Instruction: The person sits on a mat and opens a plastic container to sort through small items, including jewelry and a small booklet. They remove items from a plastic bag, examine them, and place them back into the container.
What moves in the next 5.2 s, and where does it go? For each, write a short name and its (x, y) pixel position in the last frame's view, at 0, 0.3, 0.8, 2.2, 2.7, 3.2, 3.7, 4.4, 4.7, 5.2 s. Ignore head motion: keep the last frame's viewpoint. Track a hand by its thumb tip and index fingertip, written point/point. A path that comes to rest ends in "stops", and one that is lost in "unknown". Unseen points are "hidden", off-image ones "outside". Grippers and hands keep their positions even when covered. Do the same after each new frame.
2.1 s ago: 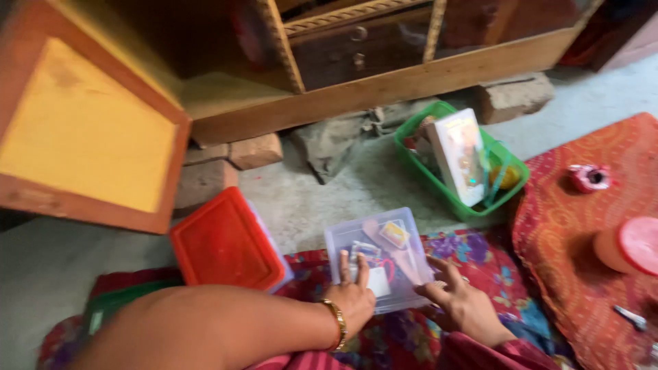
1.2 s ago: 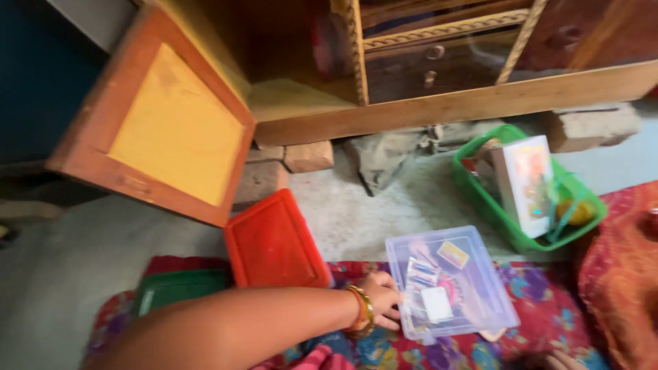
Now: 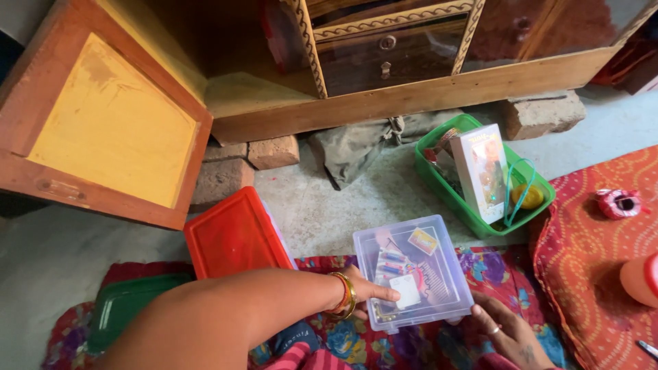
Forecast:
flat translucent plastic box: (412, 272) (410, 276) (272, 302) hidden hidden (210, 257) stops
clear plastic tub: (286, 36) (286, 36) (286, 36) (286, 36) (237, 6) outside (233, 170) (388, 280) (378, 274) (368, 283)
red tub lid: (267, 36) (267, 36) (267, 36) (267, 36) outside outside (204, 132) (385, 249) (376, 254) (366, 272)
cream comb: (425, 280) (425, 280) (425, 280) (425, 280) (425, 280) (425, 280) (416, 263) (428, 223) stops
left hand: (396, 297)/(380, 295) (390, 296)/(387, 288) (259, 326)/(274, 312) (273, 57)/(252, 47) (233, 42)/(204, 32) (269, 47)/(209, 25) (232, 237)/(179, 176) (341, 288)/(359, 265) (331, 286)/(345, 260) (334, 270)/(316, 247)
right hand: (479, 315)/(468, 296) (478, 304)/(469, 293) (428, 282)/(425, 272) unknown

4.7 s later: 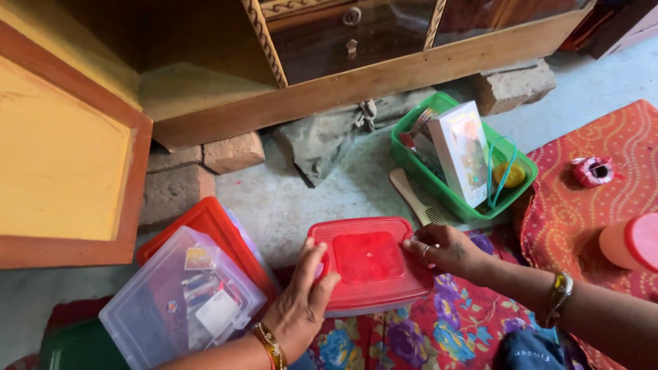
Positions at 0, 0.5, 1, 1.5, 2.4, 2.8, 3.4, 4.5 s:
clear plastic tub: (372, 283) (360, 288) (363, 283) (367, 286) (375, 285) stops
red tub lid: (368, 262) (348, 286) (350, 288) (369, 281) (301, 226) (286, 239) stops
small clear case with pink card: hidden hidden hidden hidden (402, 300) (395, 301) (413, 228) (469, 284)
white plastic bag with colorful packets: hidden hidden hidden hidden (340, 302) (340, 302) (340, 302) (380, 298)
left hand: (321, 299)/(334, 271) (321, 275)/(298, 251) (316, 275)/(304, 256) (364, 338)/(375, 234) (321, 252)/(291, 186) (324, 235)/(318, 209) (341, 267)/(334, 244) (379, 276)/(388, 260)
right hand: (406, 245)/(412, 248) (413, 258)/(409, 249) (420, 258)/(420, 248) (417, 265)/(420, 253) (433, 251)/(427, 235) (401, 320)/(380, 274) (429, 249)/(424, 232) (456, 277)/(460, 249)

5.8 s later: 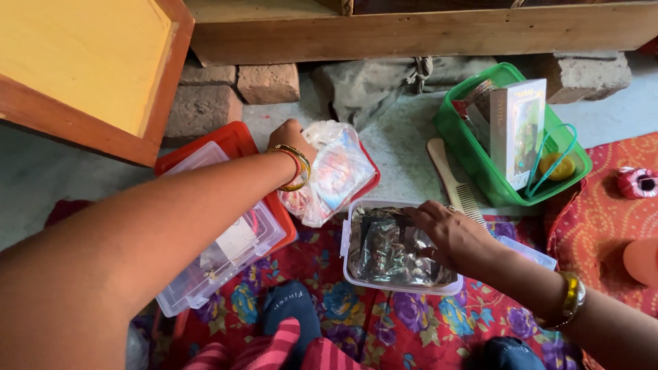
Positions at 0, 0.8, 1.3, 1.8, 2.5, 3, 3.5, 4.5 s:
white plastic bag with colorful packets: (326, 173) (329, 184) (335, 183) (330, 168) stops
dark plastic packet: (396, 250) (467, 142) (459, 181) stops
folded newspaper piece: hidden (398, 243) (398, 243) (398, 243) (398, 243) (398, 243) (393, 233) (401, 215)
left hand: (309, 147)/(299, 133) (314, 172)/(298, 142) (311, 182)/(308, 148) (339, 219)/(354, 196) (333, 236)/(340, 220) (333, 242)/(341, 223) (334, 245)/(340, 231) (344, 237)/(351, 230)
right hand: (423, 256)/(409, 215) (496, 142)/(496, 134) (477, 178)/(484, 161) (414, 256)/(394, 248) (409, 238)/(398, 246) (402, 233)/(409, 243) (390, 258)/(389, 249) (437, 231)/(430, 224)

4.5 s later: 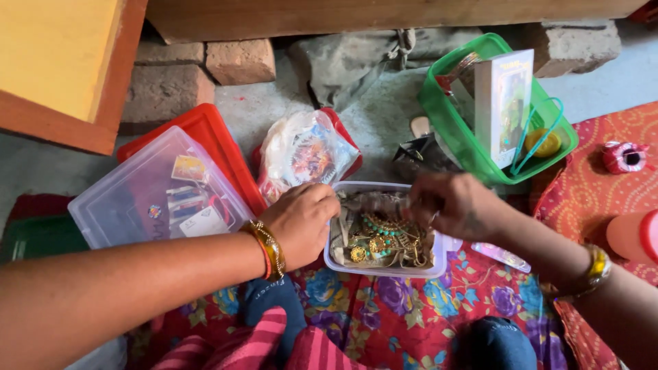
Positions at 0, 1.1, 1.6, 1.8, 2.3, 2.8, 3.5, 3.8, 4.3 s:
folded newspaper piece: (378, 203) (419, 175) (421, 186) (409, 189) (403, 187) (405, 188) (405, 176) (405, 176) (405, 188)
gold necklace with turquoise beads: (385, 223) (385, 223) (384, 214) (380, 213) (380, 219) (381, 212) (385, 210) (385, 210) (392, 207)
left hand: (326, 225)/(333, 217) (345, 208)/(347, 196) (343, 215)/(346, 187) (342, 218)/(343, 187) (343, 221)/(343, 188) stops
right hand: (421, 214)/(414, 207) (442, 170)/(437, 160) (390, 237)/(392, 221) (392, 232)/(398, 220) (398, 227)/(392, 214) (390, 228)/(388, 219) (400, 210)/(400, 199) (398, 214)/(398, 205) (395, 252)/(402, 249)

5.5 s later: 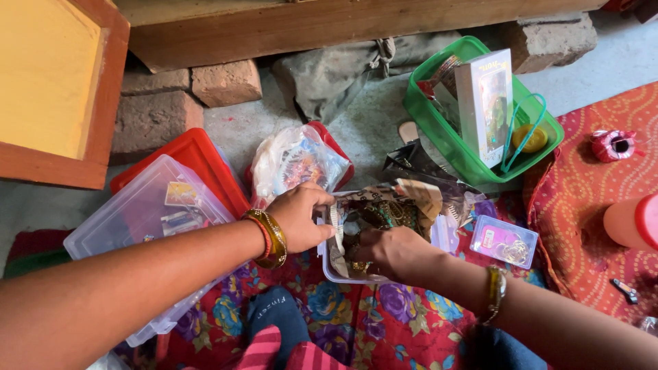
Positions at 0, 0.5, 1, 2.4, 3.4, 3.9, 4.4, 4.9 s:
folded newspaper piece: (389, 197) (387, 198) (390, 198) (389, 199) (386, 200) (387, 191) (387, 188) (370, 200)
gold earring with turquoise stone: hidden hidden (360, 240) (368, 261) hidden hidden hidden hidden
right hand: (372, 265)/(359, 260) (375, 244)/(365, 241) (377, 237)/(369, 238) (390, 249)/(371, 240) (416, 216)/(409, 192) (443, 183)/(429, 169) (425, 168)/(430, 153) (389, 219)/(403, 215)

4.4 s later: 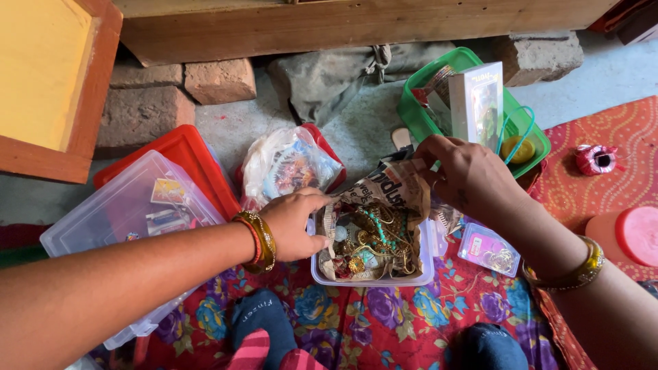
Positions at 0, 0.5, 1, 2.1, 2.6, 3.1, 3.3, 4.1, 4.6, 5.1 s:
folded newspaper piece: (382, 190) (364, 202) (373, 198) (374, 198) (376, 201) (365, 190) (373, 189) (356, 232) (368, 240) (366, 238)
gold necklace with turquoise beads: (378, 228) (378, 228) (362, 229) (364, 253) (356, 240) (361, 244) (361, 244) hidden hidden hidden
left hand: (325, 241)/(329, 200) (326, 240)/(325, 198) (326, 241)/(328, 197) (327, 240)/(327, 197) (326, 241)/(326, 198) (329, 238)/(336, 197) (330, 237)/(334, 201) (318, 292)/(351, 263) (322, 299)/(338, 266) (300, 300)/(304, 286)
right hand: (422, 171)/(427, 157) (384, 222)/(397, 218) (383, 237)/(379, 216) (386, 259)/(363, 238) (369, 258)/(362, 243) (389, 199)/(394, 183) (395, 193)/(402, 154) (371, 280)/(377, 267) (407, 250)/(413, 249) (489, 266)/(501, 233)

